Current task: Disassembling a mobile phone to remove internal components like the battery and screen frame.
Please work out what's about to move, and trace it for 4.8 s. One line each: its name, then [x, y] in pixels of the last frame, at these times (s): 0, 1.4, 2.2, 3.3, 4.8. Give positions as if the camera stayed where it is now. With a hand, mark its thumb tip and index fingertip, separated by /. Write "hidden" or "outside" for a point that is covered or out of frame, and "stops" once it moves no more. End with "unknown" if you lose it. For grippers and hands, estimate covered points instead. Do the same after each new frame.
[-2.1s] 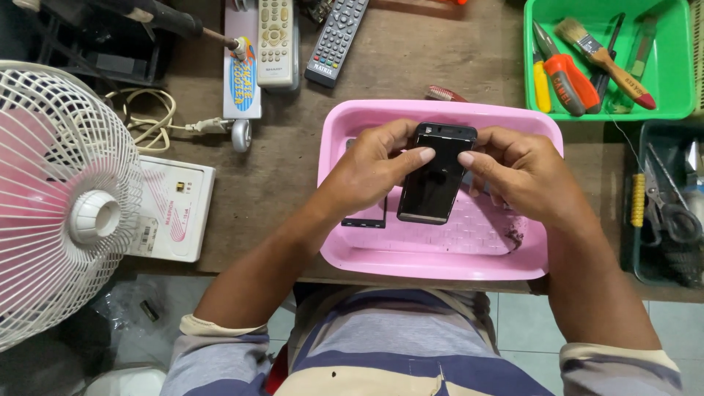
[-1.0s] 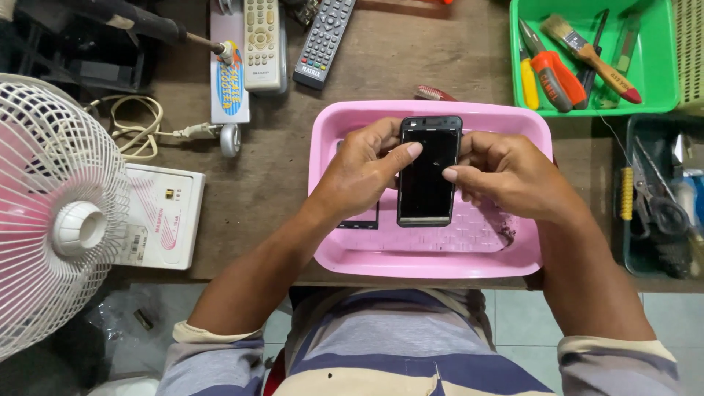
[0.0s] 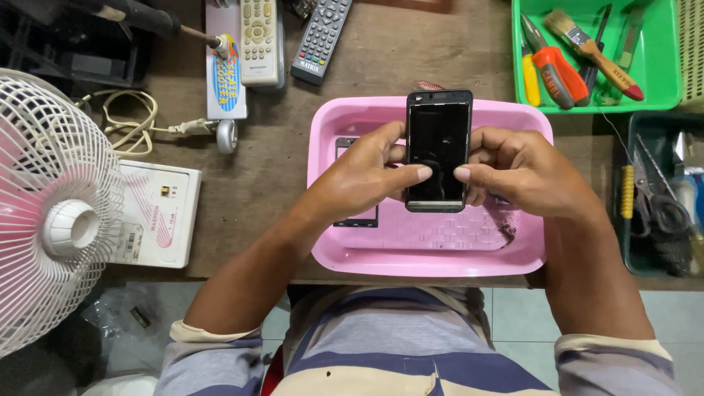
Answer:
black smartphone body: [438, 151] [421, 136] [429, 137] [365, 73] [360, 76]
left hand: [428, 170]/[434, 135] [415, 157]/[419, 120] [420, 157]/[426, 120] [363, 102]/[353, 54] [358, 88]/[360, 58]
right hand: [459, 174]/[451, 164] [427, 206]/[402, 197] [474, 143]/[470, 139] [520, 111]/[514, 106] [385, 176]/[391, 157]

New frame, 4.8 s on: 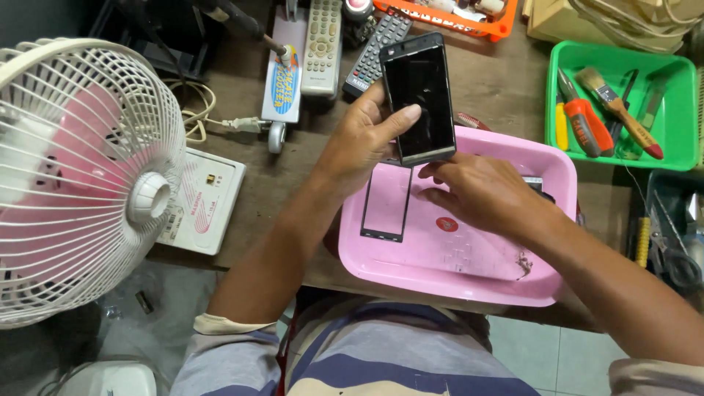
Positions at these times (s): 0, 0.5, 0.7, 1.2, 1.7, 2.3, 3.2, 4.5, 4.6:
black smartphone body: [418, 100] [413, 96] [412, 95] [409, 96] [411, 99] [410, 98] [414, 102] [447, 148] [448, 151]
black-framed front glass panel: [388, 200] [387, 200] [389, 197] [394, 201] [396, 205] [398, 196] [420, 230] [448, 148] [450, 150]
left hand: [416, 111]/[419, 85] [411, 107]/[416, 81] [410, 107]/[414, 81] [407, 105]/[411, 79] [411, 107]/[416, 81] [410, 107]/[414, 81] [414, 103]/[416, 87] [446, 150]/[453, 132] [448, 151]/[456, 130]
right hand: [420, 194]/[425, 178] [404, 203]/[429, 192] [404, 206]/[426, 194] [412, 210]/[430, 187] [414, 216]/[435, 193] [404, 219]/[436, 198] [447, 217]/[447, 196] [496, 119]/[501, 94] [482, 132]/[495, 99]

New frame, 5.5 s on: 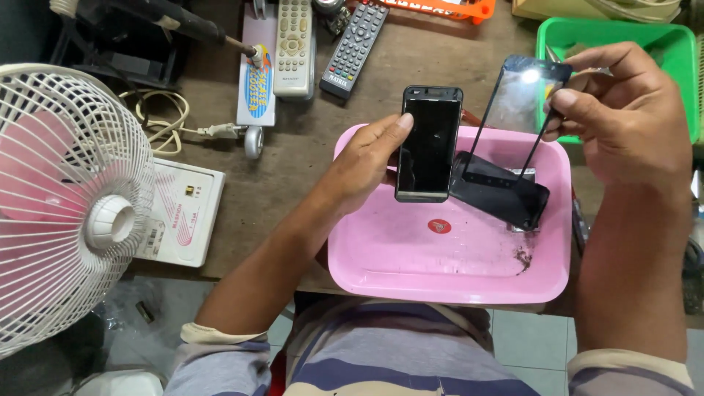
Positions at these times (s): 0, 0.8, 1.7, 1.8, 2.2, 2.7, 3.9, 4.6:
black smartphone body: [428, 144] [426, 151] [437, 160] [437, 160] [437, 161] [439, 167] [445, 157] [443, 161]
black-framed front glass panel: [516, 123] [469, 149] [437, 160] [437, 160] [437, 161] [439, 167] [445, 157] [443, 161]
left hand: [408, 117]/[426, 141] [413, 124]/[423, 152] [436, 164]/[449, 143] [436, 163]/[448, 145] [435, 163]/[450, 144] [436, 168]/[450, 152] [442, 160]/[453, 137] [443, 155]/[448, 139]
right hand: [557, 99]/[572, 67] [503, 123]/[508, 95] [471, 139]/[477, 115] [470, 137]/[477, 115] [466, 142]/[462, 107] [465, 146]/[465, 127] [460, 184]/[477, 186] [460, 189]/[467, 184]

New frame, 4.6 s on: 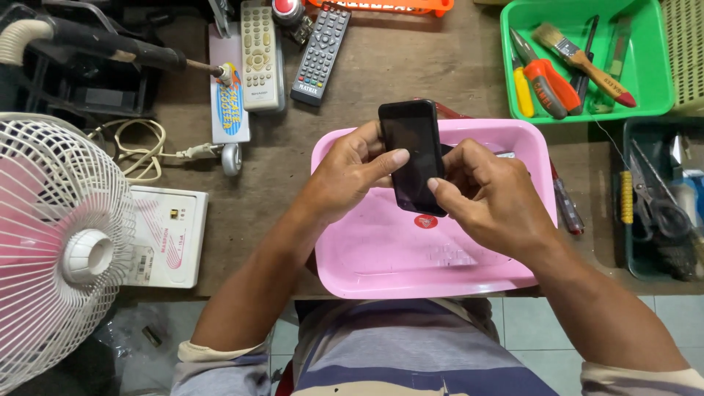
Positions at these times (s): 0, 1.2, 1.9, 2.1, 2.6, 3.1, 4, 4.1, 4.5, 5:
black smartphone body: [415, 157] [421, 174] [419, 175] [416, 175] [406, 148] [412, 153] [405, 193] [404, 197] [435, 192] [409, 213]
black-framed front glass panel: [415, 157] [421, 174] [419, 175] [416, 175] [406, 148] [412, 153] [405, 193] [404, 197] [435, 192] [409, 213]
left hand: [412, 152]/[416, 136] [408, 153]/[415, 154] [409, 160]/[411, 137] [406, 158]/[406, 135] [389, 135]/[390, 113] [393, 142]/[395, 118] [398, 154]/[408, 147] [397, 151]/[407, 144] [397, 152]/[414, 130] [405, 169]/[406, 151]
right hand: [435, 184]/[442, 178] [444, 143]/[442, 141] [439, 145]/[440, 144] [437, 144]/[433, 142] [440, 202]/[435, 191] [447, 199]/[446, 194] [446, 226]/[439, 218] [447, 226]/[436, 218] [483, 221]/[463, 215] [451, 231]/[436, 222]

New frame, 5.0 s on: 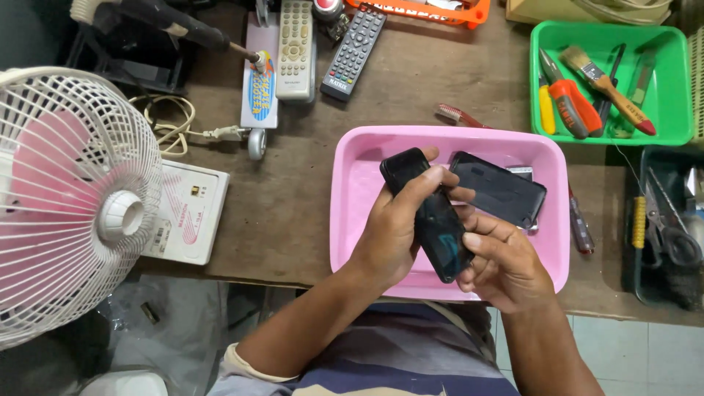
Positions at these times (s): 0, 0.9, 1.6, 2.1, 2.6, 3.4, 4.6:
black smartphone body: [429, 216] [403, 212] [400, 210] [455, 196] [446, 214] [443, 216] [426, 178]
black-framed front glass panel: [429, 216] [403, 212] [403, 208] hidden hidden hidden hidden
left hand: [435, 170]/[434, 155] [411, 197]/[410, 162] [405, 172]/[402, 160] [423, 188]/[430, 170] [417, 197]/[423, 190] [417, 195]/[423, 192] [420, 176]/[428, 162]
right hand: [468, 238]/[453, 228] [423, 276]/[424, 232] [433, 254]/[430, 227] [490, 232]/[482, 219] [478, 233]/[462, 239] [471, 231]/[460, 243] [506, 312]/[547, 326]

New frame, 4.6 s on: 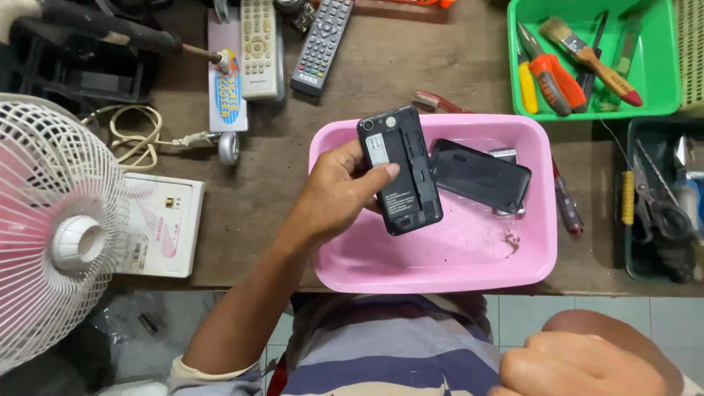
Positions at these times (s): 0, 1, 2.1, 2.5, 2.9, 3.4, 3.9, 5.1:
black smartphone body: [400, 171] [427, 140] [476, 146] [429, 135] [392, 160] [396, 174] [402, 178] [405, 191]
black-framed front glass panel: hidden hidden hidden [429, 135] [393, 159] [398, 173] [404, 176] [405, 191]
pink plastic tray: [432, 205] [432, 205] [428, 186] [432, 181] stops
left hand: [394, 169]/[402, 153] [420, 127]/[426, 125] [383, 102]/[380, 86] [446, 149]/[404, 100] [387, 145]/[391, 124] [388, 166]/[398, 146] [400, 176]/[403, 147] [394, 181]/[408, 165]
right hand: [480, 309]/[522, 321] [438, 152]/[434, 157] [496, 151]/[494, 156] [435, 163]/[442, 157] [406, 202]/[406, 166] [405, 218]/[409, 180] [404, 218]/[410, 185] [427, 214]/[431, 185]

